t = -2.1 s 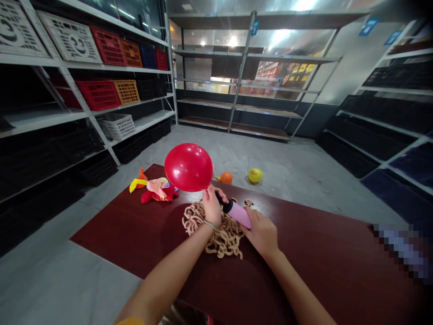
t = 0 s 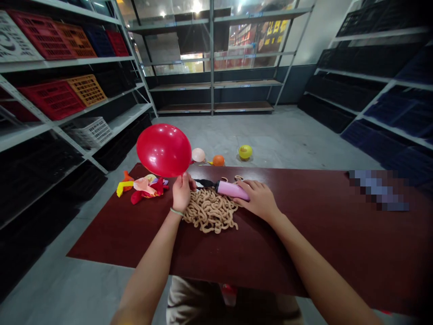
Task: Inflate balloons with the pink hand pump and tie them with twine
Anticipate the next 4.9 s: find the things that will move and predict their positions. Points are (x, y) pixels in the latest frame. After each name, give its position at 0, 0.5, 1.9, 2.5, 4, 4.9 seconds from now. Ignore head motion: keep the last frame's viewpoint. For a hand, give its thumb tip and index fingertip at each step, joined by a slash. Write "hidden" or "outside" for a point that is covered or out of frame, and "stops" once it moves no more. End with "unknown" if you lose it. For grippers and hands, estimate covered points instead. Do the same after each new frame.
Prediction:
red balloon: (164, 150) (198, 153) (221, 142) (209, 153) (216, 159) (188, 147)
pink hand pump: (229, 189) (216, 193) (215, 198) stops
piece of beige twine: hidden hidden hidden hidden (192, 147) (184, 165)
left hand: (186, 172)/(190, 182) (199, 179)/(200, 190) (198, 176)/(200, 183) (198, 175)/(198, 179) (200, 177)/(202, 181) (181, 171)/(183, 172)
right hand: (235, 199)/(237, 182) (233, 186)/(227, 172) (210, 165)/(194, 163) (218, 199)/(213, 199) (196, 118)/(195, 119) (191, 163)/(190, 161)

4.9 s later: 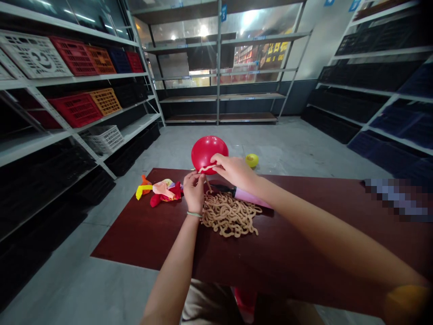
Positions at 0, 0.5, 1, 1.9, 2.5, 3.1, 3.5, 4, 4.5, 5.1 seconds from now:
red balloon: (209, 153) (209, 151) (202, 152) (213, 169) (201, 156) (215, 169) (217, 172) (218, 169) (210, 166) (224, 165)
piece of beige twine: (206, 169) (207, 174) (210, 176) (206, 171) (208, 173) (208, 171) (200, 170) (203, 173) (207, 167) (219, 179)
left hand: (202, 175)/(203, 176) (202, 174)/(204, 177) (201, 175)/(203, 177) (203, 176)/(204, 172) (210, 176)/(211, 181) (212, 178)/(214, 184) (208, 177)/(212, 187) (212, 179)/(215, 189) (202, 173)/(210, 178) (215, 176)/(215, 180)
right hand: (215, 167)/(213, 165) (213, 173)/(211, 173) (220, 170)/(218, 171) (209, 161)/(206, 163) (207, 165)/(207, 167) (205, 165)/(208, 162) (202, 162)/(195, 162) (205, 167)/(199, 170) (211, 154)/(209, 156) (233, 182)/(231, 183)

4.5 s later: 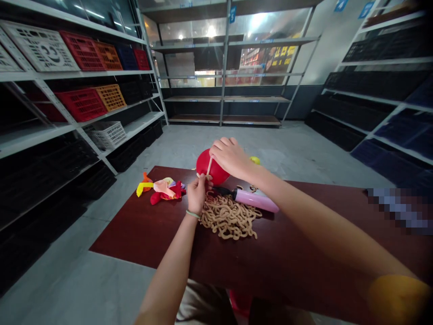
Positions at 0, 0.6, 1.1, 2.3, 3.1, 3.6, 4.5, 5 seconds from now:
red balloon: (212, 167) (226, 166) (236, 165) (231, 168) (237, 169) (236, 168) (236, 168) (238, 146)
piece of beige twine: (209, 168) (221, 180) (228, 187) (227, 189) (232, 190) (230, 189) (225, 188) (231, 166)
left hand: (204, 173)/(212, 179) (217, 177)/(217, 181) (233, 189)/(228, 192) (227, 191)/(227, 191) (229, 193)/(232, 191) (227, 187)/(226, 188) (223, 185)/(221, 186) (234, 167)/(229, 160)
right hand: (214, 155)/(212, 157) (235, 184)/(232, 185) (239, 187)/(234, 184) (236, 191)/(235, 189) (240, 190)/(238, 191) (241, 191)/(239, 187) (238, 195)/(237, 192) (242, 191)/(242, 193)

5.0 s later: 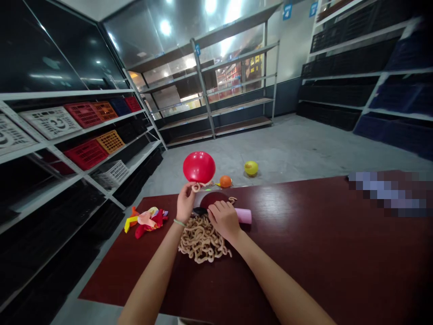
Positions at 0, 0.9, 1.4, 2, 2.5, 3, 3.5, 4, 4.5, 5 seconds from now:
pink hand pump: (238, 215) (238, 215) (238, 215) (217, 214) (220, 214) (225, 206) (219, 214) stops
peach balloon: (147, 219) (143, 220) (146, 220) (159, 212) (186, 204) (188, 205) (180, 203) stops
left hand: (197, 188)/(195, 182) (156, 227)/(155, 219) (157, 227)/(157, 219) (162, 209)/(165, 207) (177, 199)/(180, 203) (184, 202)/(183, 199) (176, 201)/(177, 200) (179, 199)/(180, 199) (180, 199)/(179, 199) (185, 200)/(181, 197)
right hand: (210, 209)/(211, 211) (192, 235)/(189, 233) (193, 237)/(189, 236) (223, 218)/(218, 206) (228, 221)/(224, 208) (231, 215)/(230, 201) (227, 222)/(223, 208) stops

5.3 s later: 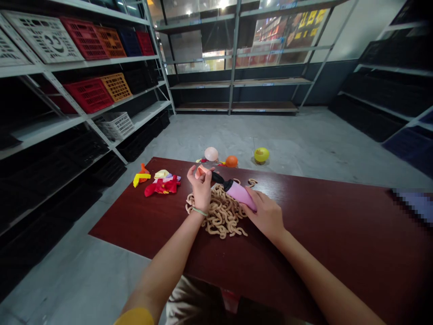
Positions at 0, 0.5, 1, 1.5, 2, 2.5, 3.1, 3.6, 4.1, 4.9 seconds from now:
pink hand pump: (237, 192) (235, 194) (240, 192) (244, 188) (248, 191) stops
peach balloon: (201, 172) (198, 172) (198, 173) (183, 128) (200, 147) (182, 126) (164, 120) (166, 128) (198, 140) (194, 139)
left hand: (210, 171)/(198, 167) (200, 169)/(207, 169) (211, 166)/(215, 172) (203, 136)/(202, 141) (223, 157)/(224, 163) (214, 145)/(213, 153) (198, 137)/(198, 147) (194, 139)/(196, 149) (224, 157)/(223, 168) (220, 152)/(221, 164)

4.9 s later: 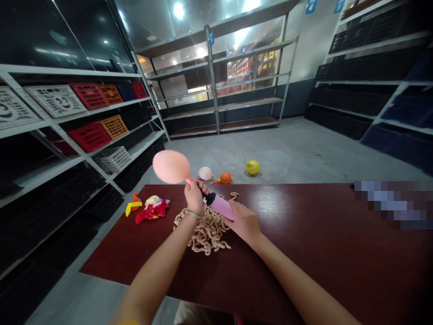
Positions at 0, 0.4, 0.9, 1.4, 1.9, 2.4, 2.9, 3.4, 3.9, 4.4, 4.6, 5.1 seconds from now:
pink hand pump: (221, 205) (220, 206) (215, 209) (223, 204) (225, 202) (225, 203) (225, 204) (231, 202) (226, 201) (221, 206) (222, 205) (225, 203)
peach balloon: (171, 166) (145, 167) (142, 176) (176, 164) (171, 159) (141, 163) (163, 166) (180, 170) (146, 141) (148, 158) (142, 170) (176, 146)
left hand: (194, 174)/(196, 184) (173, 169)/(179, 179) (167, 173)/(168, 181) (196, 173)/(199, 183) (195, 169)/(198, 178) (173, 162)/(177, 170) (189, 170)/(194, 179) (203, 173)/(207, 183) (177, 161)/(183, 169) (178, 170)/(180, 178) (172, 169)/(177, 178) (189, 165)/(193, 174)
right hand: (227, 215)/(229, 204) (227, 213)/(228, 203) (225, 218)/(224, 207) (231, 213)/(232, 202) (231, 211)/(233, 198) (231, 212)/(232, 200) (233, 212)/(234, 200) (235, 210)/(236, 197) (232, 210)/(233, 199) (230, 213)/(229, 204) (231, 213)/(230, 202) (232, 212)/(233, 200)

